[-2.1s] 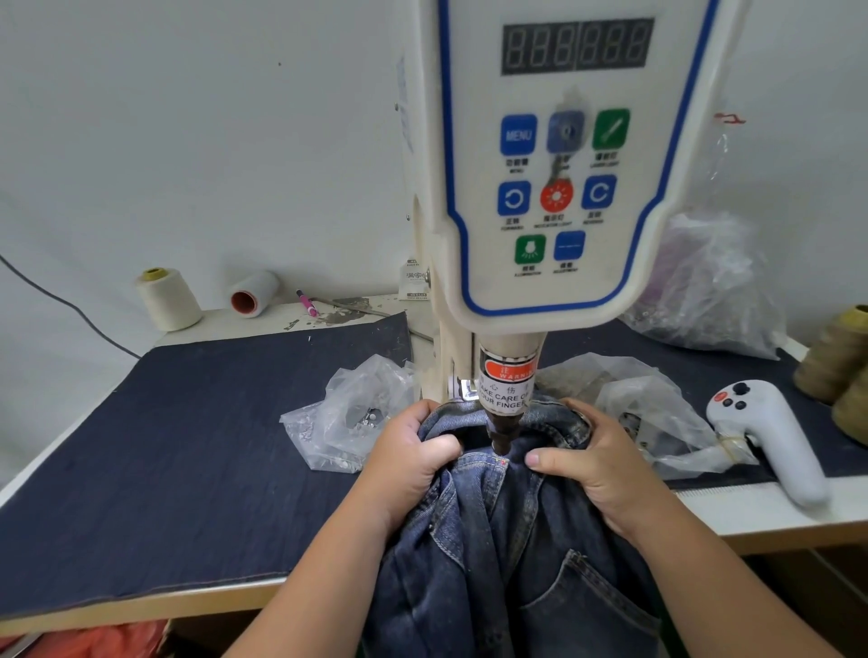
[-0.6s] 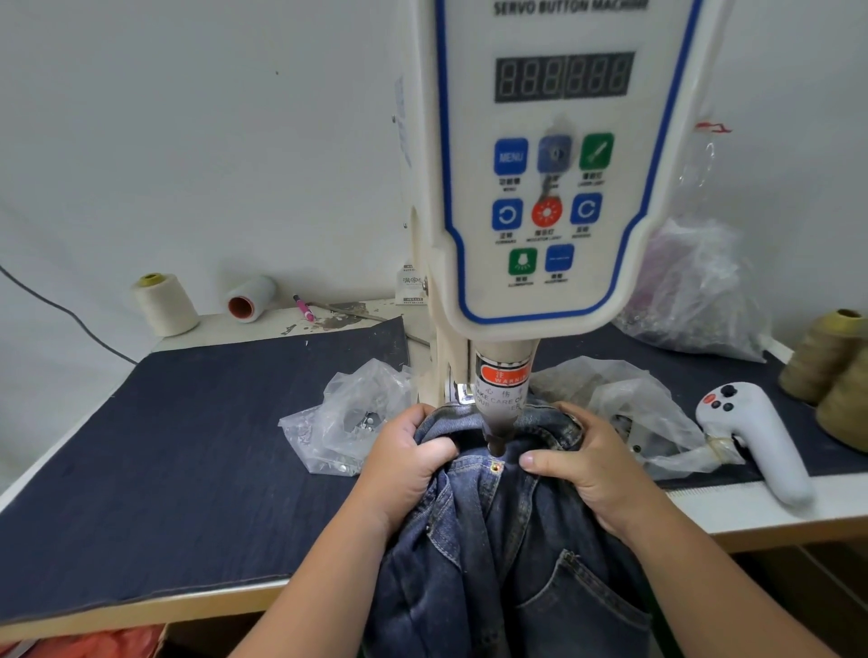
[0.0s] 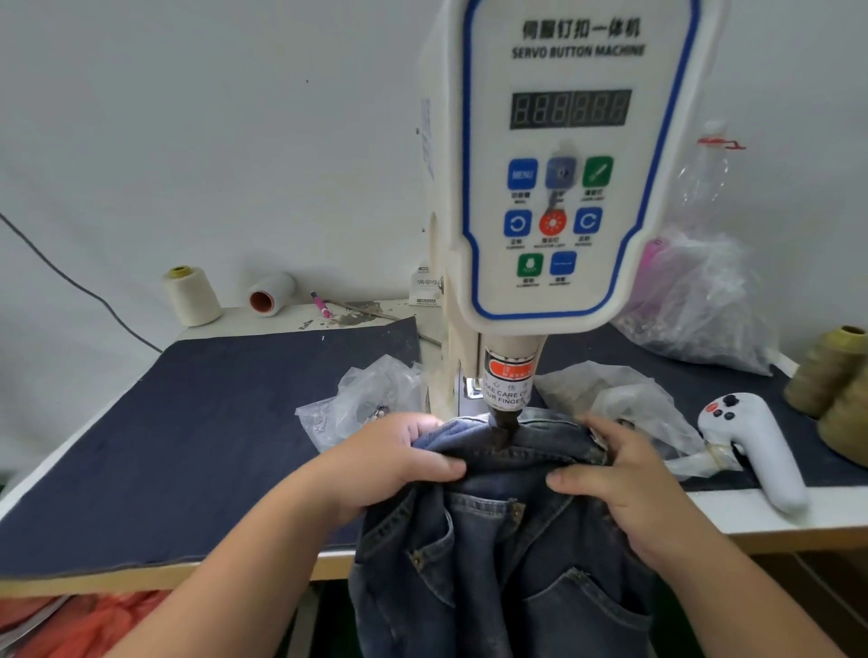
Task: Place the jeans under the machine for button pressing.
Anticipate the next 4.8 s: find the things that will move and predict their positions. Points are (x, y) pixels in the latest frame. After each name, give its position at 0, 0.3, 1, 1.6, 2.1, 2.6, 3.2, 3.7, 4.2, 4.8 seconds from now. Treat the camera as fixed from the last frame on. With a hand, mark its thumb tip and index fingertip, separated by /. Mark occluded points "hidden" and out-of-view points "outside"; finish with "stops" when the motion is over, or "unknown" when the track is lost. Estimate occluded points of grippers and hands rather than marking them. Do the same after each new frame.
blue denim jeans: (499, 545) (505, 580) (519, 583) (515, 614) (483, 626) (442, 632) (585, 558) (483, 584) (389, 526) (350, 546)
left hand: (460, 472)/(465, 462) (461, 548)/(480, 522) (506, 571)/(513, 551) outside/(502, 594) outside/(496, 596) (398, 603)/(451, 527) outside/(481, 557) (390, 564)/(421, 511) (299, 431)/(331, 407) (188, 507)/(246, 444)
right hand: (540, 493)/(541, 434) (549, 517)/(521, 480) (525, 517)/(533, 505) (576, 592)/(545, 501) (546, 599)/(508, 494) (504, 646)/(488, 497) (578, 449)/(532, 393) (446, 492)/(435, 387) outside/(486, 511) (470, 627)/(403, 510)

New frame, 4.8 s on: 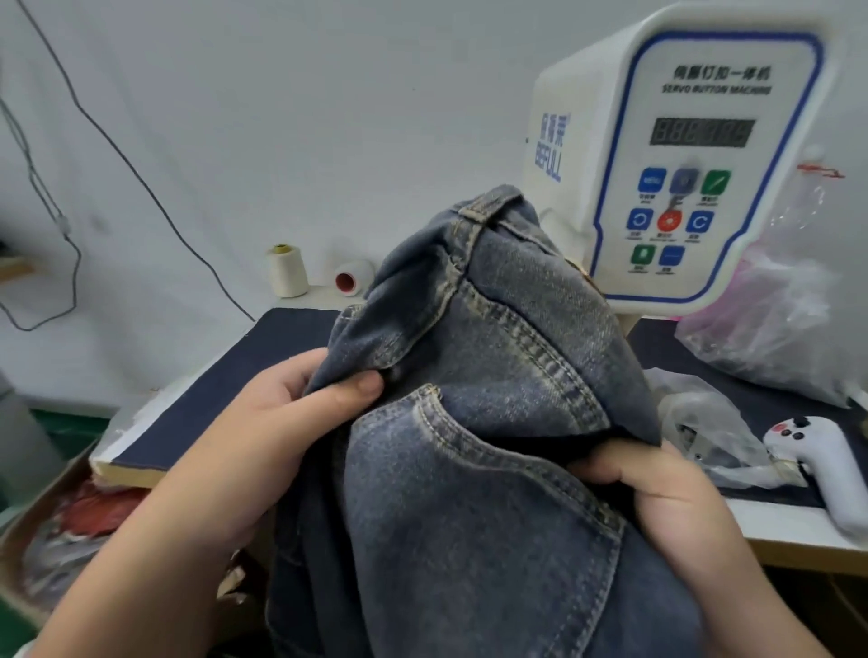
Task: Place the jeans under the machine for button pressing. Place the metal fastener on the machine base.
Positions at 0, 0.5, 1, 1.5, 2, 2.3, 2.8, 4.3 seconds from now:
blue denim jeans: (481, 448) (482, 468) (358, 330) (385, 428) (382, 409) stops
left hand: (384, 392)/(396, 370) (461, 560)/(483, 471) (280, 186)/(260, 188) (376, 342)/(345, 340) (467, 387)/(463, 386) (451, 395)/(447, 395) (444, 390)/(444, 385) (554, 428)/(558, 432)
right hand: (582, 507)/(530, 423) (483, 446)/(454, 390) (654, 464)/(644, 455) (703, 459)/(693, 466) (682, 448)/(670, 443) (693, 440)/(684, 444) (695, 441)/(693, 453) (697, 444)/(696, 457)

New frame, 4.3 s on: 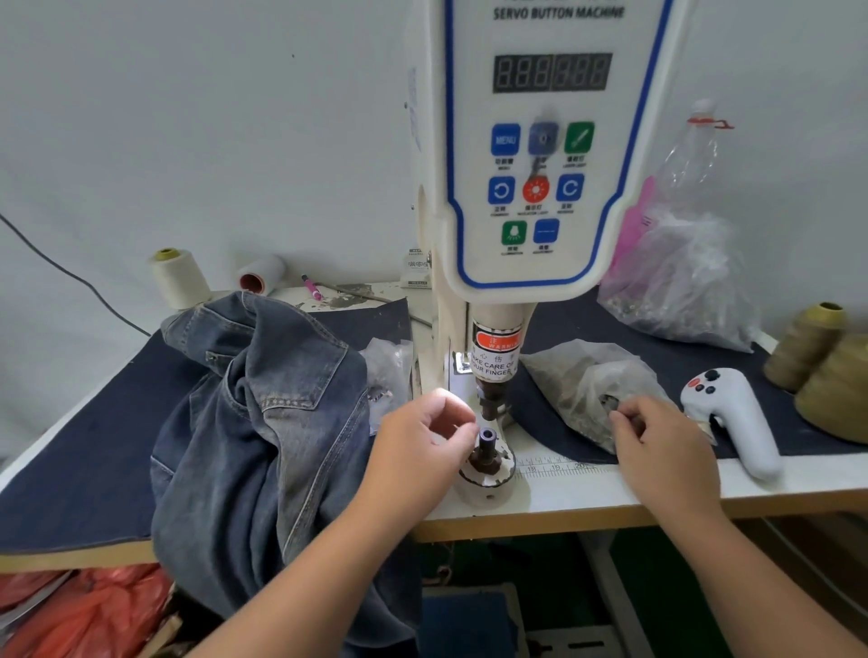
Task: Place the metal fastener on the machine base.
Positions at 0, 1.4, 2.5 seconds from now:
left hand: (473, 425)/(476, 430) (442, 431)/(451, 434) (454, 440)/(462, 444)
right hand: (620, 414)/(620, 427) (483, 433)/(485, 443) (489, 419)/(482, 427)

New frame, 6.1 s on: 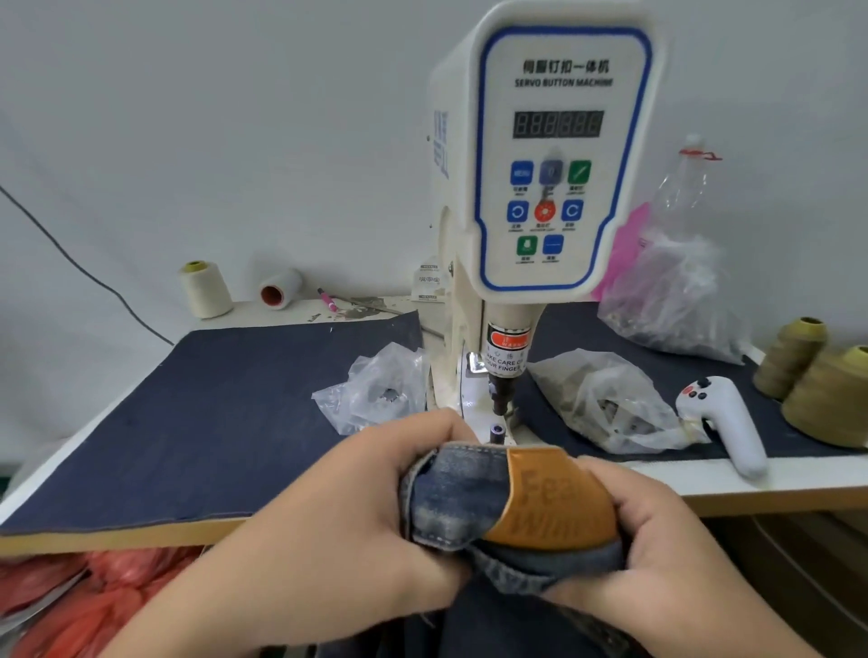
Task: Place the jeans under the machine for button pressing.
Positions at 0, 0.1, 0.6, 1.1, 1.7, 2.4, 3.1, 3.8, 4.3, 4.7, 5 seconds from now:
blue denim jeans: (502, 570) (496, 576) (513, 544) (499, 510) (499, 513) (505, 525) (504, 513) (517, 502) (511, 513) stops
left hand: (478, 557)/(473, 510) (461, 553)/(468, 505) (509, 460)/(522, 475) (484, 402)/(487, 411) (494, 397)/(481, 398) (467, 445)/(509, 427) (464, 444)/(470, 410) (485, 415)/(499, 400) (476, 419)/(474, 414) (470, 411)/(469, 406) (470, 412)/(468, 410)
right hand: (514, 637)/(510, 498) (525, 620)/(515, 481) (546, 504)/(516, 468) (517, 426)/(510, 407) (521, 451)/(515, 412) (517, 452)/(518, 416) (528, 431)/(511, 401) (554, 405)/(528, 385) (535, 428)/(527, 404) (531, 419)/(520, 398) (533, 418)/(525, 398)

